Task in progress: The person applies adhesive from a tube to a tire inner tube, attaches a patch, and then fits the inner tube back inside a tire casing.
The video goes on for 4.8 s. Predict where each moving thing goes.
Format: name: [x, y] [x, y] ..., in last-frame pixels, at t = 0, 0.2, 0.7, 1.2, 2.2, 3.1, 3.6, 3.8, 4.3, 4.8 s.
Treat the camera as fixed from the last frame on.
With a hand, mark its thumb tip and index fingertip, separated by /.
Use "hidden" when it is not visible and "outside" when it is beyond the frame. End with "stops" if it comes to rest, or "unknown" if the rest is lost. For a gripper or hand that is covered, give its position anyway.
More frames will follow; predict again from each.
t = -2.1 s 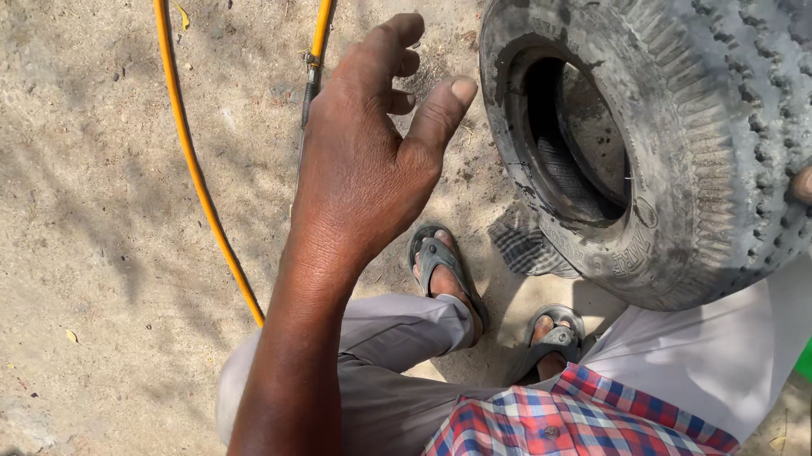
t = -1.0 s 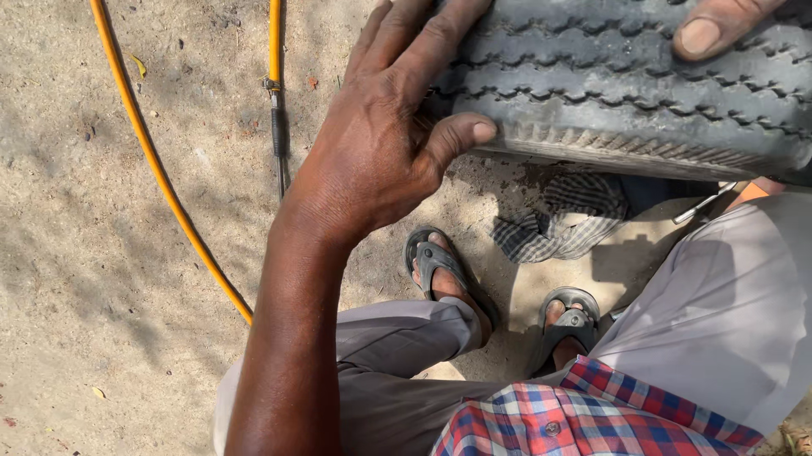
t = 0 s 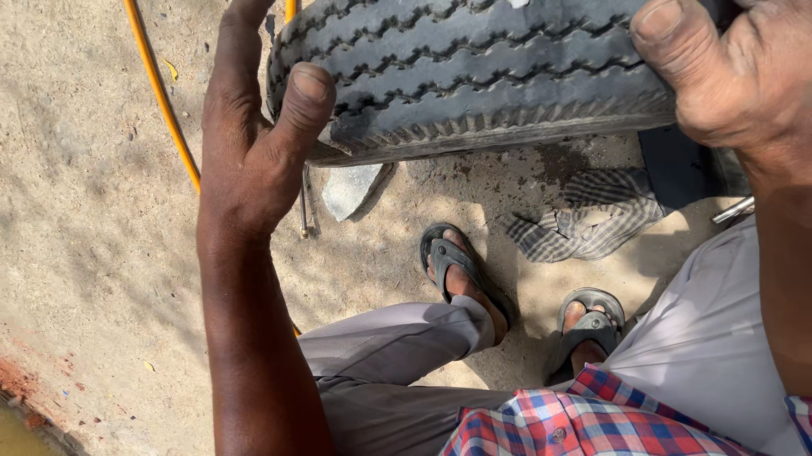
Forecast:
worn gray-black tire casing: [488, 63] [486, 101] [434, 79] [452, 71] [496, 44] [471, 41] [536, 44] [523, 64] [485, 63] [488, 60]
left hand: [324, 99]/outside [330, 67]/[313, 18] [213, 51]/[241, 53] [243, 43]/[233, 17] [254, 19]/outside [192, 62]/[242, 26] [296, 17]/outside [329, 22]/outside [225, 58]/[255, 19] [219, 64]/[246, 22]
right hand: [627, 53]/outside [513, 113]/[561, 2] [563, 171]/outside [567, 150]/outside [556, 157]/outside [588, 163]/outside [592, 169]/outside [589, 191]/outside [610, 165]/outside [640, 144]/[643, 71]

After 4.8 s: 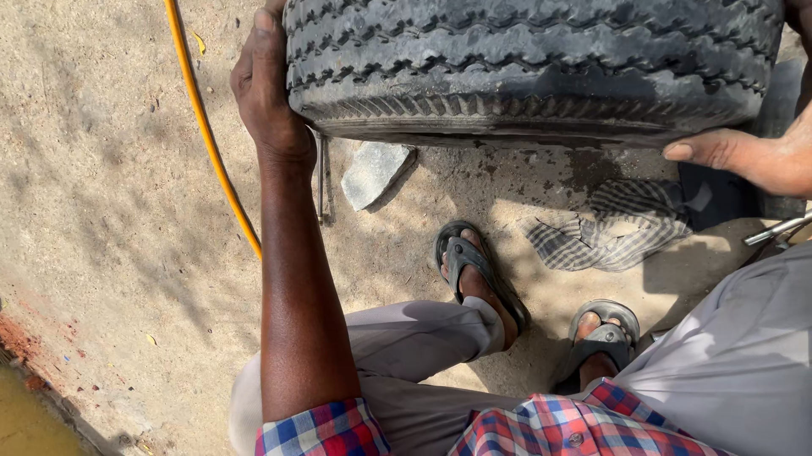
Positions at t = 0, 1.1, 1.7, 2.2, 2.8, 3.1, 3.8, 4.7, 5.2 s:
worn gray-black tire casing: [530, 53] [561, 57] [580, 56] [591, 64] [518, 68] [503, 71] [532, 61] [492, 79] [576, 91]
left hand: [260, 32]/outside [287, 41]/[323, 24] [291, 34]/[335, 33] [307, 49]/[346, 33] [274, 45]/[279, 21] [274, 32]/[306, 27] [381, 11]/outside [267, 59]/[283, 23] [313, 19]/[330, 6]
right hand: [673, 153]/[684, 79] [676, 167]/[698, 63] [727, 176]/[795, 64] [721, 176]/outside [637, 177]/outside [632, 182]/[709, 14] unknown

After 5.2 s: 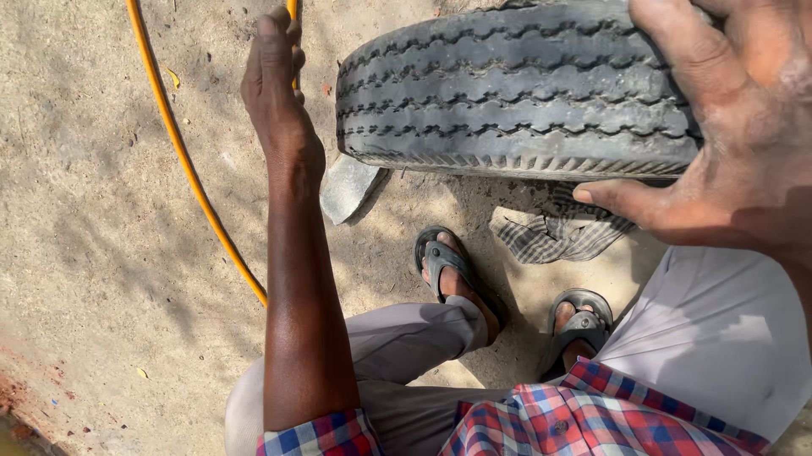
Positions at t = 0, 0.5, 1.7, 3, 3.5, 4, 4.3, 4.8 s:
worn gray-black tire casing: [527, 91] [526, 78] [495, 55] [499, 85] [397, 108] [376, 114] [354, 95] [354, 84]
left hand: [280, 40]/[297, 27] [384, 47]/outside [236, 74]/[261, 35] [304, 56]/[296, 19] [160, 50]/[178, 32] [328, 163]/[260, 131] [279, 113]/[227, 83] [215, 76]/[205, 30]

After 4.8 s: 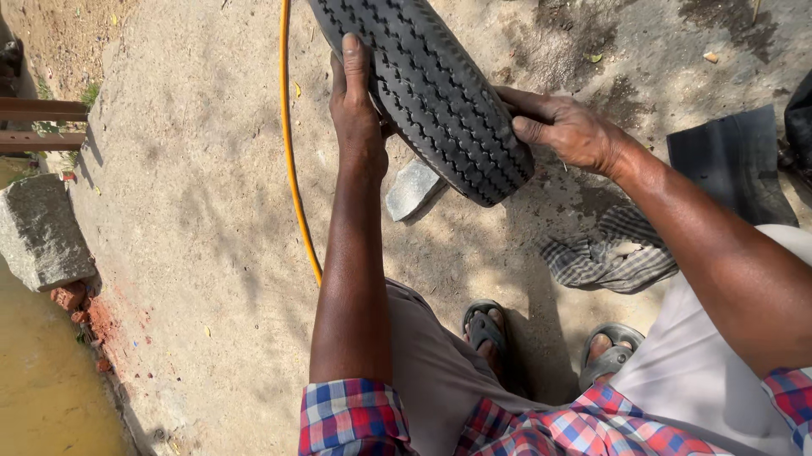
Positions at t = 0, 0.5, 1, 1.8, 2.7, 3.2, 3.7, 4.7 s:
worn gray-black tire casing: [425, 82] [433, 81] [442, 62] [508, 118] [514, 110] [508, 115] [503, 103] [526, 116]
left hand: [347, 52]/[343, 42] [347, 31]/[360, 18] [381, 75]/[441, 65] [414, 55]/[501, 43] [439, 74]/[501, 62] [432, 68]/[493, 59] [411, 37]/[480, 19] [437, 58]/[525, 58]
right hand: [515, 128]/[495, 89] [502, 131]/[494, 78] [502, 83]/[484, 90] [581, 82]/[554, 103] [587, 91]/[535, 77] [570, 96]/[524, 66] [582, 106]/[531, 101] [602, 58]/[546, 68]

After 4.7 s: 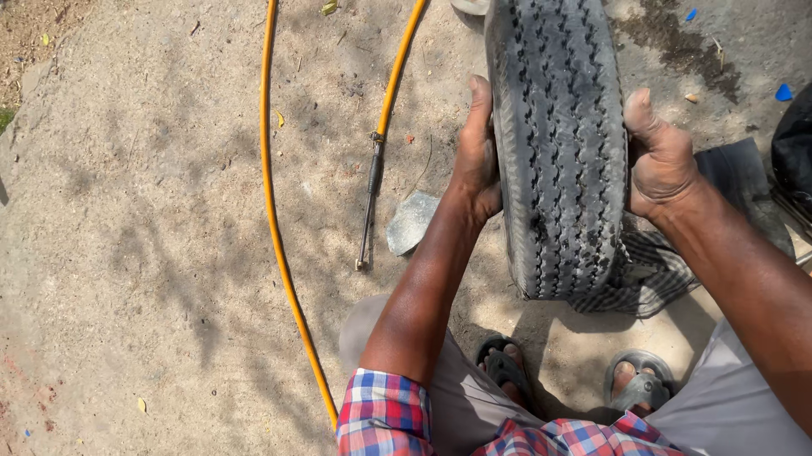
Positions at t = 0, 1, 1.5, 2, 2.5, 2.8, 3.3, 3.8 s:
worn gray-black tire casing: [558, 142] [555, 134] [550, 121] [542, 99] [548, 124] [546, 130] [538, 127] [587, 140]
left hand: [476, 82]/[550, 89] [480, 91]/[523, 92] [467, 88]/[519, 90] [477, 98]/[518, 99] [477, 105]/[524, 103] [474, 114]/[505, 116] [461, 117]/[506, 116] [518, 117]/[559, 116]
right hand: [645, 88]/[573, 98] [643, 98]/[568, 92] [640, 113]/[568, 113] [635, 93]/[561, 99] [619, 134]/[562, 132] [617, 148]/[559, 131] [607, 162]/[549, 130] [647, 140]/[659, 93]

